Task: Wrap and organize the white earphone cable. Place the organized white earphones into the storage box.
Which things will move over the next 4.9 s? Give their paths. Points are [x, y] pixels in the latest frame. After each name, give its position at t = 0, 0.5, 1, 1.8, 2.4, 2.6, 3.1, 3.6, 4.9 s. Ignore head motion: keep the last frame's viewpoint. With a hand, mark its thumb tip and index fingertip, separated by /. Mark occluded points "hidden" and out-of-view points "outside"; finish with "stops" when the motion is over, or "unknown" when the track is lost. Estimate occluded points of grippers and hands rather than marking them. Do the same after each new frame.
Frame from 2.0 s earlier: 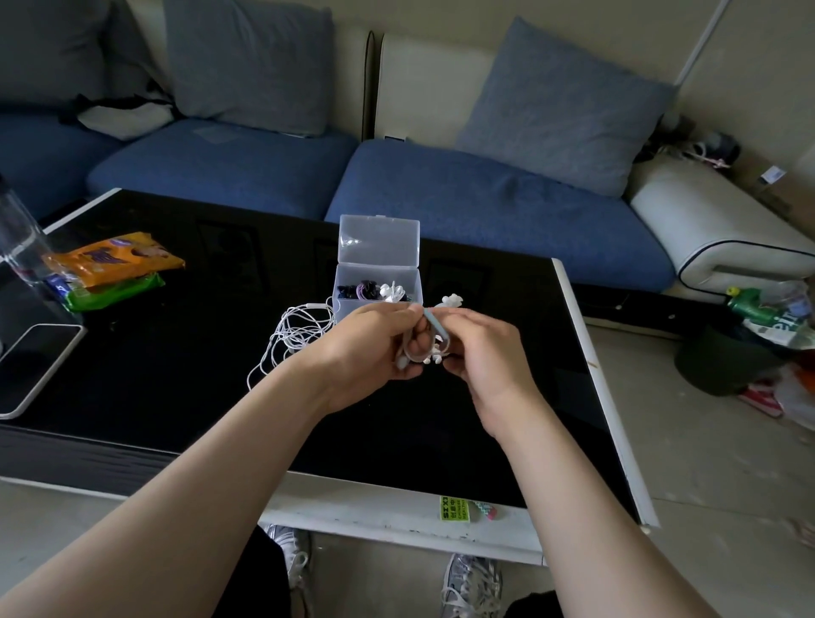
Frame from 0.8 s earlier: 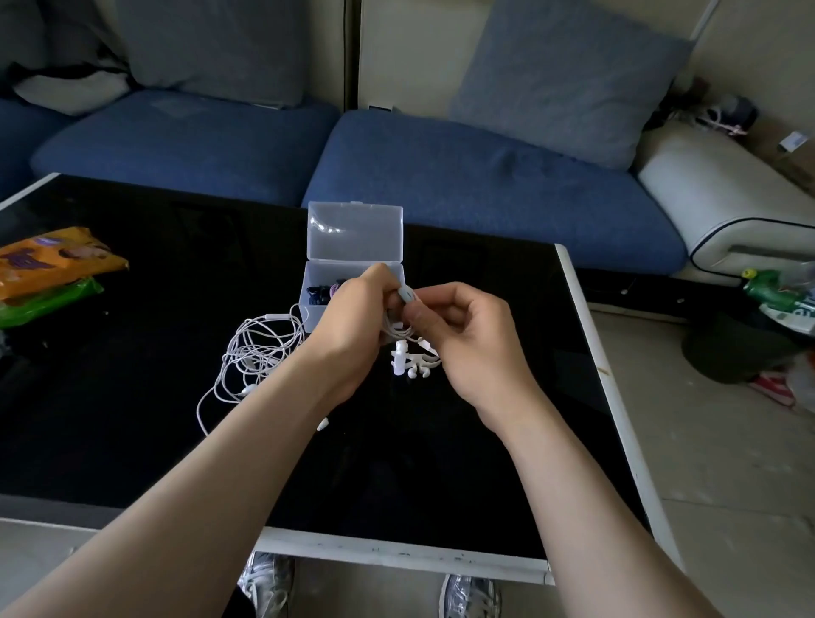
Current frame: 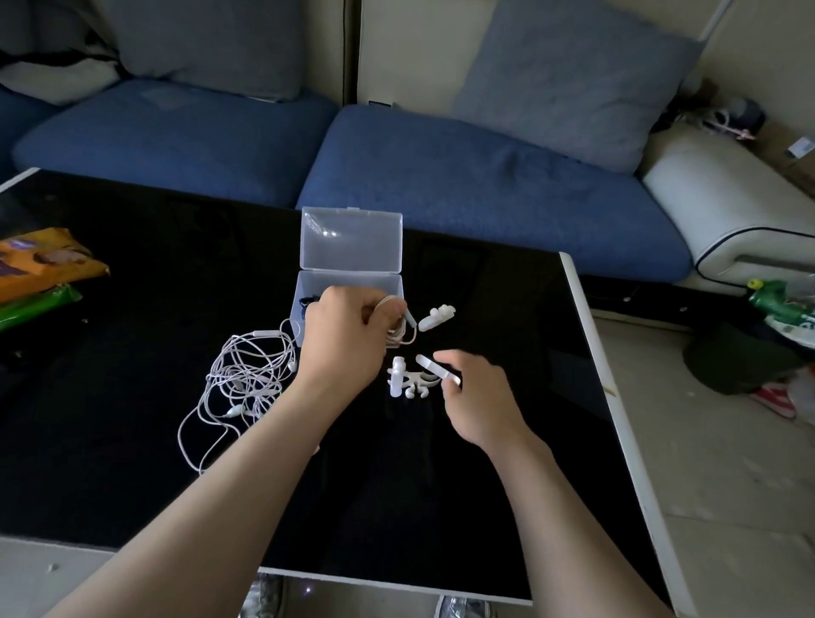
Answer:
black and white cable clip: [438, 370] [445, 334] [456, 305] [427, 307] [422, 319] [431, 331] [443, 320] [432, 322] [425, 314]
left hand: [395, 296]/[396, 326] [389, 294]/[394, 319] [385, 283]/[398, 306] [383, 280]/[392, 310] [390, 282]/[397, 309] [398, 290]/[401, 316] [378, 292]/[385, 320] [394, 299]/[402, 322] [405, 302]/[425, 318]
right hand: [452, 378]/[439, 351] [471, 346]/[450, 327] [443, 314]/[466, 279] [440, 314]/[425, 280] [414, 338]/[409, 286] [420, 352]/[406, 303] [440, 330]/[431, 286] [410, 330]/[410, 294] [413, 330]/[422, 294]

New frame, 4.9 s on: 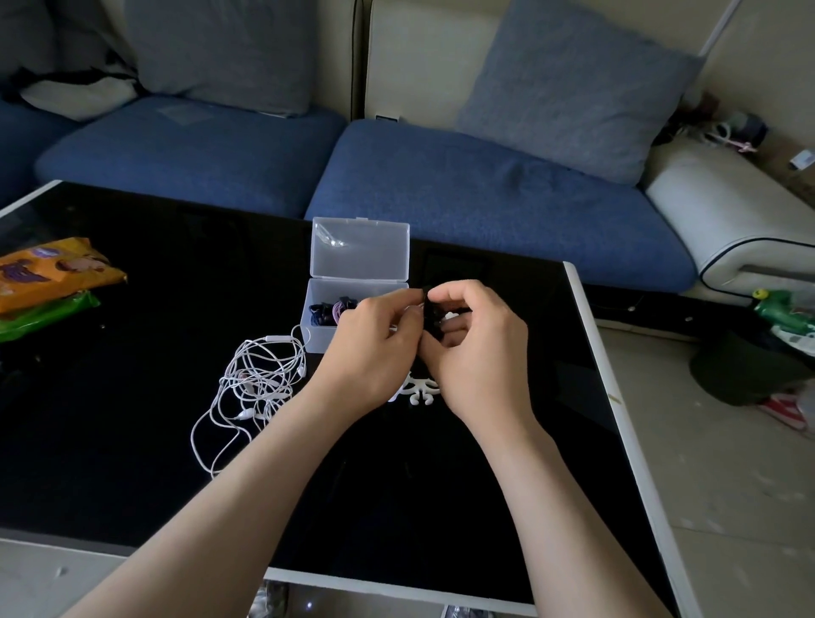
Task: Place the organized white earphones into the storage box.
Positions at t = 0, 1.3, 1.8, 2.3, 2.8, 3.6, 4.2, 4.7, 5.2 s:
coiled white earphones: [418, 321] [402, 327] [406, 303] [396, 291] [406, 298] [391, 315] hidden hidden hidden
black and white cable clip: [433, 319] [408, 318] [389, 293] [385, 278] [397, 296] [394, 311] hidden hidden hidden
left hand: [413, 307]/[432, 323] [410, 311]/[422, 307] [378, 295]/[402, 297] [293, 324]/[309, 293] [311, 362]/[326, 347] [322, 367]/[327, 346] [324, 370]/[327, 334] [332, 368]/[330, 321] [329, 369]/[331, 326]
right hand: [421, 334]/[430, 300] [429, 313]/[418, 293] [381, 303]/[387, 281] [380, 293]/[391, 268] [390, 300]/[410, 288] [401, 322]/[397, 284] [400, 318]/[406, 295] [394, 299]/[392, 292] [407, 295]/[402, 291]

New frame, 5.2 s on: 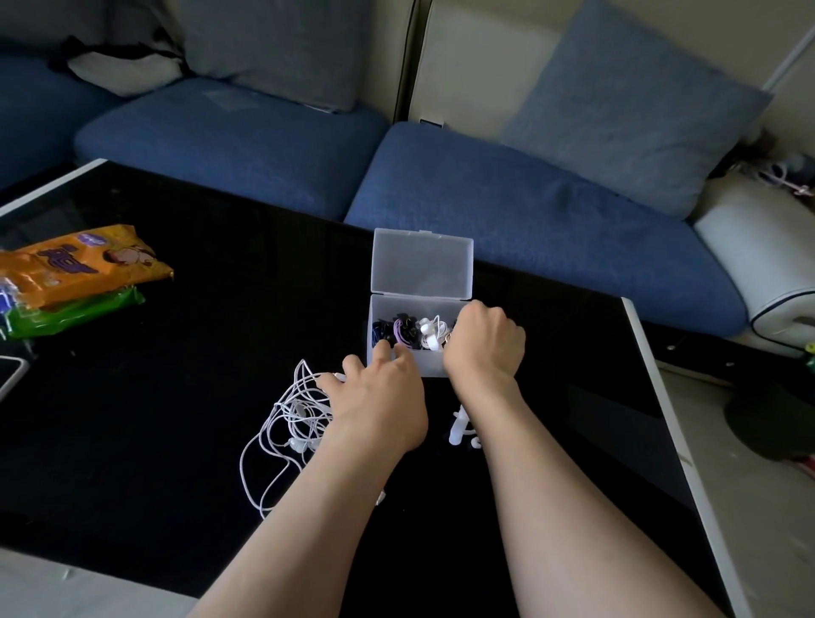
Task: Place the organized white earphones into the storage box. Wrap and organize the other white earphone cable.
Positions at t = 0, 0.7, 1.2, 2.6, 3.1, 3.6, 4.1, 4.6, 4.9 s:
loose white wired earphones: [301, 415] [301, 415] [301, 415] [445, 441] [483, 476] [516, 491] [486, 492] [493, 496] [529, 513]
left hand: [395, 404]/[395, 354] [392, 403]/[394, 339] [390, 403]/[395, 339] [421, 360]/[430, 367] [424, 332]/[444, 329] [423, 352]/[432, 346] [457, 372]/[468, 368] [421, 335]/[437, 318] [433, 347]/[460, 342]
right hand: [478, 328]/[470, 321] [463, 331]/[471, 317] [475, 338]/[470, 330] [487, 411]/[474, 426] [527, 450]/[499, 451] [596, 489]/[571, 447] [525, 477]/[498, 393] [544, 472]/[523, 478] [529, 412]/[521, 425]

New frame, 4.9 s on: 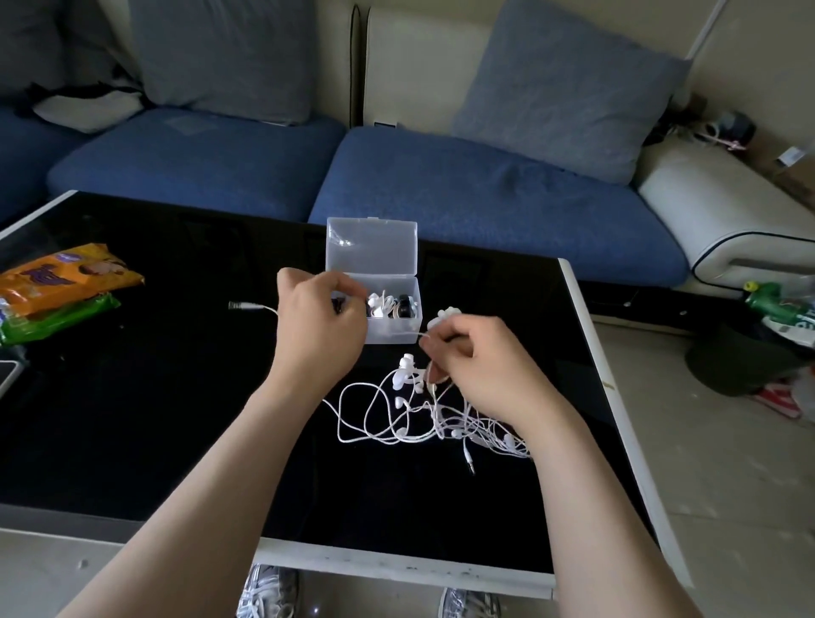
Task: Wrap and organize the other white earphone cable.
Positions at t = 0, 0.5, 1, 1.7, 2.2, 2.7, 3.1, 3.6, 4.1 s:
loose white wired earphones: [430, 413] [440, 405] [439, 414] [439, 406] [434, 391] [435, 386] [412, 387] [430, 366] [435, 369]
left hand: [346, 297]/[369, 291] [366, 274]/[386, 310] [322, 275]/[363, 285] [406, 290]/[410, 308] [343, 268]/[349, 277] [432, 342]/[415, 359] [391, 309]/[389, 330] [378, 304]/[368, 329] [320, 288]/[303, 307]
right hand: [428, 338]/[423, 350] [422, 338]/[414, 348] [475, 406]/[459, 415] [439, 369]/[425, 376] [452, 371]/[428, 359] [453, 345]/[440, 352] [436, 334]/[425, 348] [487, 297]/[489, 317] [518, 349]/[528, 367]

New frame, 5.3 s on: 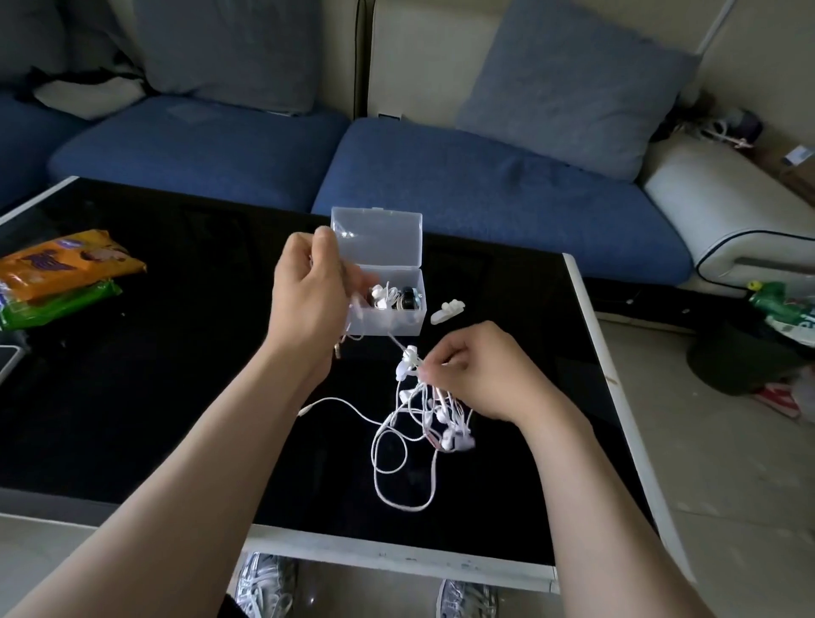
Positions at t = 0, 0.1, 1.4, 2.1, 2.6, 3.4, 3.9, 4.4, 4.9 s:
loose white wired earphones: [428, 401] [433, 402] [431, 363] [427, 336] [411, 351] [415, 353] [410, 367] [407, 370] [377, 317]
left hand: [324, 229]/[337, 257] [338, 235]/[332, 263] [408, 320]/[406, 339] [416, 325]/[390, 347] [415, 321]/[394, 339] [404, 326]/[381, 334] [413, 328]/[397, 348] [398, 304]/[398, 315] [389, 291]/[393, 309]
right hand: [421, 366]/[426, 376] [419, 356]/[422, 364] [445, 349]/[440, 318] [430, 341]/[450, 292] [407, 353]/[418, 349] [431, 345]/[437, 342] [436, 351]/[423, 306] [429, 366]/[441, 383] [427, 427]/[468, 384]

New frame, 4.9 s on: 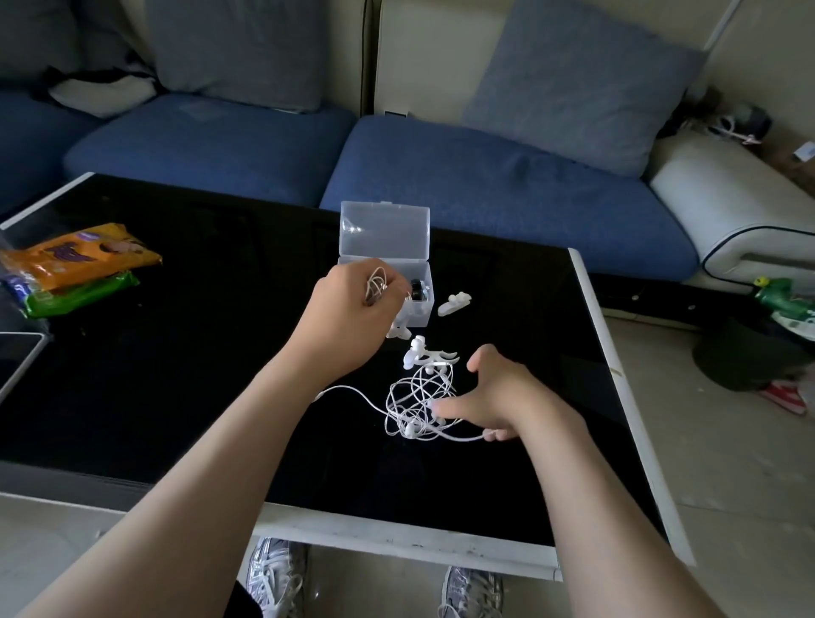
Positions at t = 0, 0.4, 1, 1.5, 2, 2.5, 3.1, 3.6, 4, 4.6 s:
loose white wired earphones: [387, 303] [375, 310] [393, 319] [476, 310] [514, 411] [517, 439] [528, 413] [514, 416] [506, 429] [502, 420]
tangled white wired earphones: [418, 405] [389, 412] [373, 409] [383, 417] [391, 425] stops
left hand: [399, 279]/[403, 296] [387, 305]/[388, 322] [406, 303]/[410, 323] [423, 301]/[430, 340] [477, 365]/[497, 376] [489, 334]/[521, 338] [456, 322]/[456, 334] [461, 323]/[465, 352] [482, 333]/[485, 363] [488, 371]/[502, 384]
right hand: [435, 411]/[474, 372] [402, 426]/[419, 419] [396, 342]/[394, 291] [573, 277]/[555, 297] [612, 428]/[619, 424] [507, 351]/[493, 331] [583, 324]/[570, 332] [587, 359]/[579, 371] [489, 350]/[463, 347] [518, 333]/[512, 342]

